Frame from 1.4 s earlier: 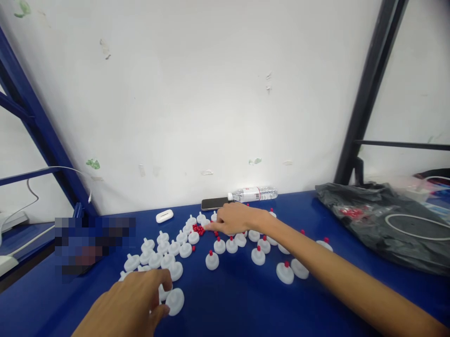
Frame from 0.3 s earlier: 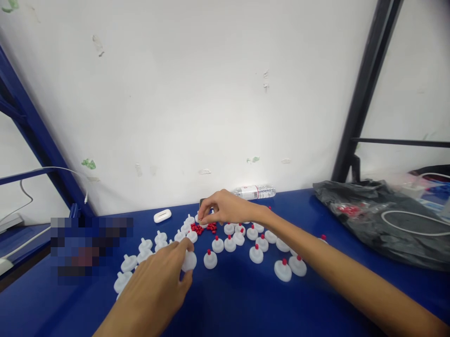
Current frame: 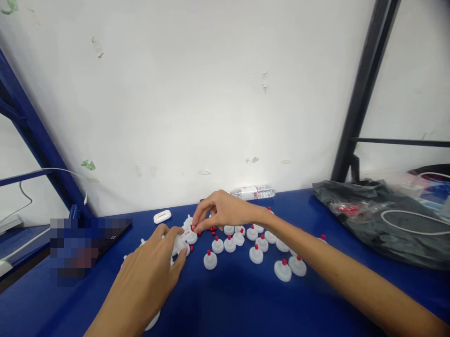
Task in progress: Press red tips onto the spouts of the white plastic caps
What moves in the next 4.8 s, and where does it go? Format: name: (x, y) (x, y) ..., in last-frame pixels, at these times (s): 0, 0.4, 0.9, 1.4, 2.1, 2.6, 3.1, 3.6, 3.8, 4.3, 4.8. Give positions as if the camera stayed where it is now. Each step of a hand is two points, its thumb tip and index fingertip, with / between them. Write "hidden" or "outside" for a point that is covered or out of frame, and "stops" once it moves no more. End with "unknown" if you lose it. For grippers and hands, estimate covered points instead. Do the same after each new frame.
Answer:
white plastic spout cap: (180, 244) (181, 235) (182, 223) (179, 223) (196, 232) (202, 251) stops
white plastic spout cap: hidden hidden hidden hidden (173, 271) (185, 276) (189, 278) (185, 248) (185, 248) (183, 230) (179, 221)
small red tip: (193, 227) (192, 227) hidden hidden hidden (202, 243) stops
small red tip: hidden hidden hidden hidden hidden hidden hidden (187, 233) (187, 230) (187, 220) (187, 210)
left hand: (180, 243)/(183, 237) (181, 237)/(183, 228) (184, 226)/(183, 211) (179, 229)/(179, 210) (167, 255)/(167, 254) (176, 266)/(181, 271) (182, 277)/(188, 275) (184, 252)/(186, 249) (185, 250)/(185, 249) (186, 233)/(184, 222) (188, 225)/(183, 207)
right hand: (196, 235)/(195, 231) (193, 232)/(192, 226) (188, 216)/(195, 227) (184, 212)/(199, 228) (199, 231)/(204, 229) (212, 232)/(213, 231) (207, 222)/(202, 220) (188, 237)/(188, 234) (191, 241)/(191, 238) (190, 226)/(188, 223) (188, 217)/(188, 218)

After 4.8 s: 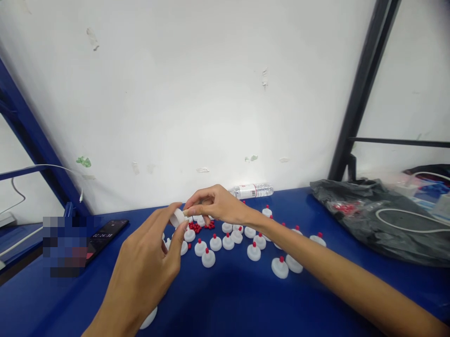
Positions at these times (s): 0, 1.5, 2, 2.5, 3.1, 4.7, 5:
white plastic spout cap: (177, 218) (209, 240) (237, 261) stops
white plastic spout cap: (148, 317) (148, 317) (150, 309) (170, 293) (189, 277) (181, 231) (183, 221)
small red tip: (185, 208) hidden (237, 253) stops
right hand: (186, 214)/(186, 215) (200, 235)/(232, 226) (214, 224)/(222, 227) (217, 226)/(217, 228) (204, 213)/(202, 217) (188, 229)/(186, 227) (190, 216)/(187, 213)

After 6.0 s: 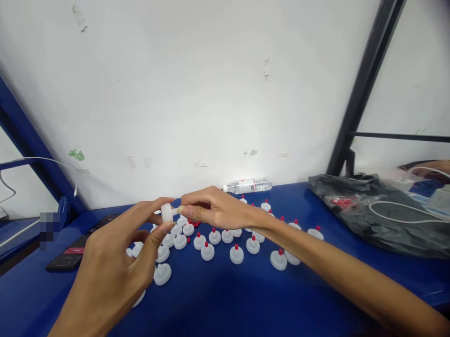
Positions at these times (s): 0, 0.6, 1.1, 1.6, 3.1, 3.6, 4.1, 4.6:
white plastic spout cap: (167, 213) (162, 216) (163, 217) (199, 214) (206, 231) stops
white plastic spout cap: (139, 298) (139, 298) (139, 298) (139, 298) (177, 238) (167, 232) (166, 233) (166, 220)
small red tip: hidden hidden hidden hidden (196, 207) (182, 216) hidden hidden
left hand: (170, 221)/(171, 201) (168, 222)/(169, 204) (170, 224)/(169, 209) (159, 253)/(156, 251) (180, 239)/(182, 235) (177, 231)/(168, 232) (177, 230)/(168, 231) (184, 218)/(170, 215)
right hand: (177, 215)/(202, 221) (174, 217)/(194, 228) (179, 214)/(192, 228) (197, 207)/(218, 214) (198, 211)/(197, 211) (188, 220)/(182, 221) (184, 223)/(181, 224) (185, 202)/(200, 216)

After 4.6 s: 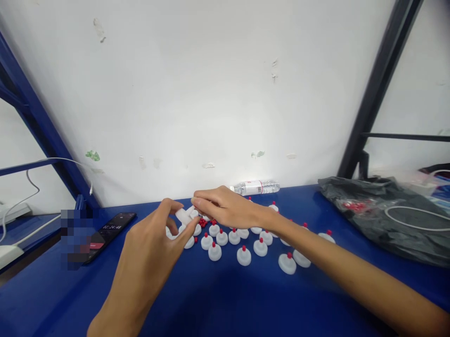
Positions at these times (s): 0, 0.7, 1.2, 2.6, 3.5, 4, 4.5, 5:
white plastic spout cap: (184, 217) (186, 219) (213, 208) hidden hidden hidden hidden hidden
white plastic spout cap: hidden hidden hidden (191, 268) (193, 233) (189, 228) (185, 216) (188, 213)
small red tip: hidden hidden hidden hidden (198, 208) (195, 217) (192, 204) hidden
left hand: (194, 218)/(181, 214) (196, 220)/(179, 211) (182, 222)/(180, 218) (183, 271)/(191, 266) (197, 233)/(192, 239) (195, 228)/(189, 234) (195, 217)/(188, 210) (201, 216)/(193, 199)
right hand: (195, 202)/(210, 216) (192, 205)/(207, 217) (210, 197)/(226, 206) (223, 214)/(219, 216) (203, 210)/(198, 212) (199, 222)/(196, 217) (192, 211)/(194, 207) (194, 200)/(211, 212)

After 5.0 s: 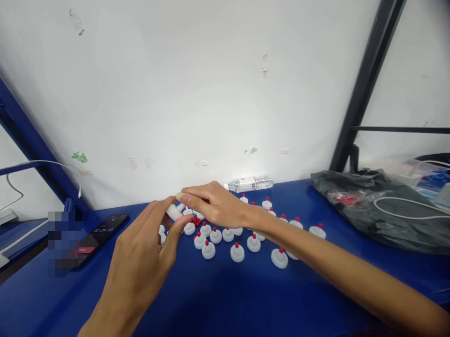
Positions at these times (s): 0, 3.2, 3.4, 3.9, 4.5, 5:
white plastic spout cap: hidden (135, 293) (134, 295) (153, 287) (164, 283) (175, 277)
left hand: (187, 216)/(180, 199) (114, 283)/(121, 272) (128, 287)/(130, 284) (146, 279)/(151, 283) (155, 273)/(161, 283) (163, 284)/(175, 271)
right hand: (179, 200)/(198, 212) (207, 236)/(200, 225) (197, 261)/(186, 245) (198, 257)/(194, 237) (219, 235)/(219, 230) (204, 250)/(189, 243)

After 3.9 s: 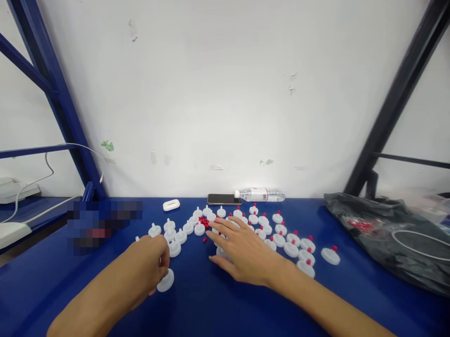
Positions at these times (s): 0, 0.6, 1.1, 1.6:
white plastic spout cap: (165, 280) (176, 278) (185, 274) (192, 254)
left hand: (160, 270)/(164, 276) (170, 266)/(174, 277) (175, 279)/(185, 268) (190, 256)/(194, 250)
right hand: (212, 257)/(208, 237) (231, 240)/(230, 235) (216, 252)/(201, 243) (221, 245)/(209, 244)

